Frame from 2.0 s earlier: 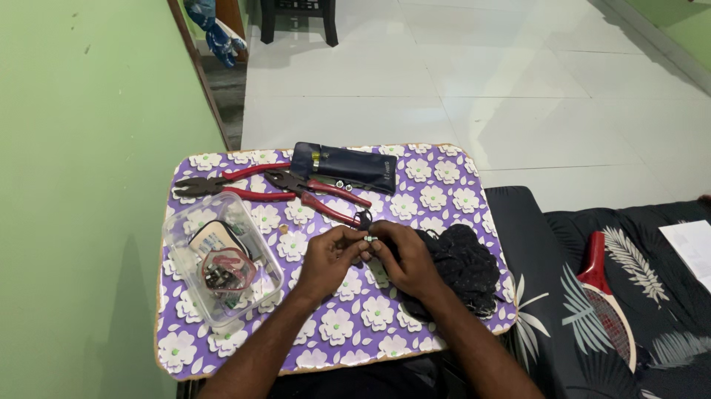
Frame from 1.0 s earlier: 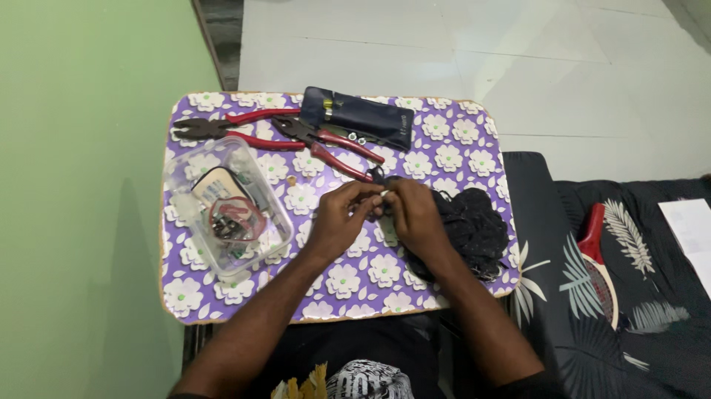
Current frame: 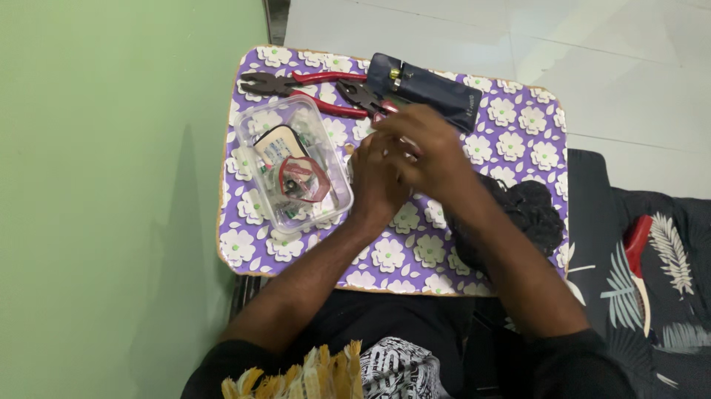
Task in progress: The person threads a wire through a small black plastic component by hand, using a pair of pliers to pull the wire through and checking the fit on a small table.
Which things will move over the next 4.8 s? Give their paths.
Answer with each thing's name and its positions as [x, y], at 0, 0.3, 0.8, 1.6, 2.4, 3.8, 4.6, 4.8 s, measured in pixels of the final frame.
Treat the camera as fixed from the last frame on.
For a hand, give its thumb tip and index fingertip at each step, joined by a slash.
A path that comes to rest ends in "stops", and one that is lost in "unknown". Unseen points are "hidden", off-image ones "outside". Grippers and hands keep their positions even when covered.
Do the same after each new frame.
small clear bag of hardware with red rim: [302, 182] [302, 182] [286, 177] [300, 171] [296, 170] [306, 184] stops
left hand: [408, 164]/[410, 150] [410, 160]/[405, 141] [411, 160]/[407, 149] [415, 162]/[410, 145] [418, 165]/[413, 152] [423, 169]/[429, 153] [432, 183]/[432, 167] [432, 181]/[431, 167]
right hand: [386, 148]/[379, 131] [300, 190]/[300, 191] [317, 182]/[316, 185] [333, 176]/[310, 167] [310, 172]/[314, 171] [441, 173]/[440, 159] [438, 180]/[439, 165] [439, 179]/[438, 165]

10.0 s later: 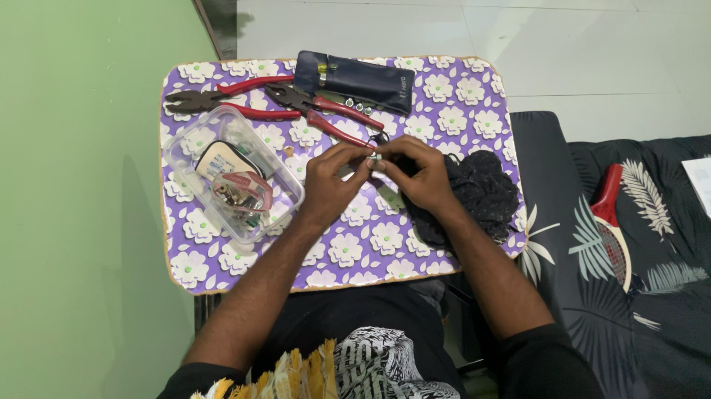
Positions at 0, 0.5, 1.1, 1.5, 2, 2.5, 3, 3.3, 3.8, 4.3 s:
black bundle of thread rag: [474, 198] [474, 198] [474, 198] [474, 198] [474, 198] [474, 198] [474, 198] [476, 202] [462, 205] [455, 202]
right hand: [379, 164]/[379, 148] [378, 168]/[379, 149] [380, 166]/[380, 147] [380, 169]/[380, 150] [381, 168]/[381, 156] [379, 169]/[386, 158] [381, 171]/[382, 161] [392, 168]/[399, 154] [423, 157]/[420, 147] [438, 146]/[438, 146]

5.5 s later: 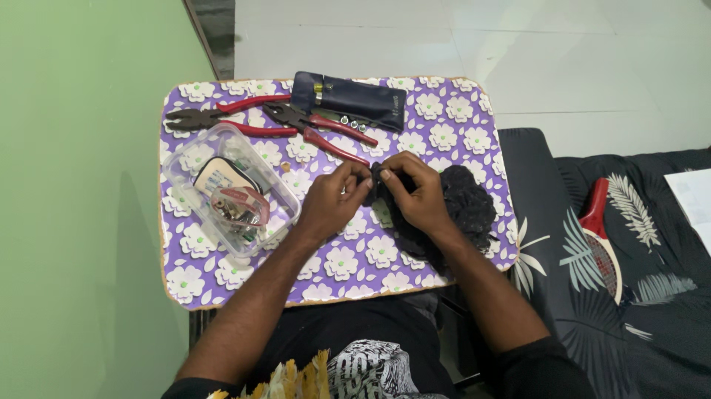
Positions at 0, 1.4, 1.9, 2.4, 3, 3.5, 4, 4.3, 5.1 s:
right hand: [383, 173]/[383, 172] [376, 186]/[380, 173] [380, 185]/[378, 172] [377, 187]/[378, 179] [387, 179]/[388, 169] [374, 187]/[378, 175] [384, 184]/[380, 170] [378, 182]/[374, 169] [384, 175]/[383, 163]

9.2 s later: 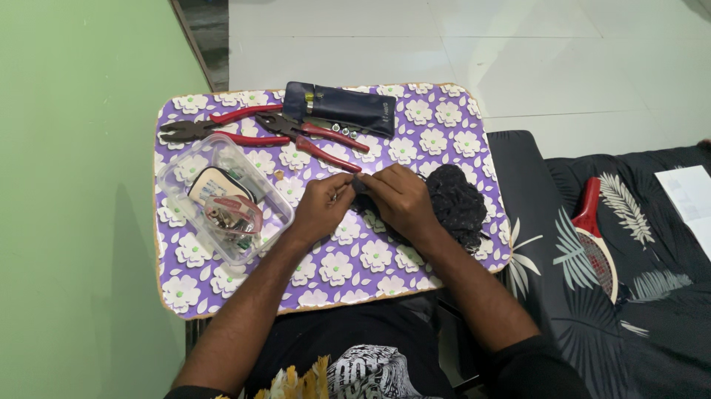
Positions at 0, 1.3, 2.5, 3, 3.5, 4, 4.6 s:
small silver bolt with nut: hidden hidden [346, 171] [344, 172] [338, 172] [362, 175] hidden
left hand: [355, 189]/[360, 181] [361, 192]/[361, 184] [347, 172]/[353, 176] [336, 176]/[352, 165] [330, 173]/[345, 168] [358, 182]/[361, 180] [363, 184]/[361, 181]
right hand: [364, 189]/[363, 176] [372, 187]/[368, 177] [381, 176]/[378, 165] [357, 199]/[359, 180] [371, 186]/[379, 175] [372, 180]/[376, 170] [371, 184]/[368, 170]

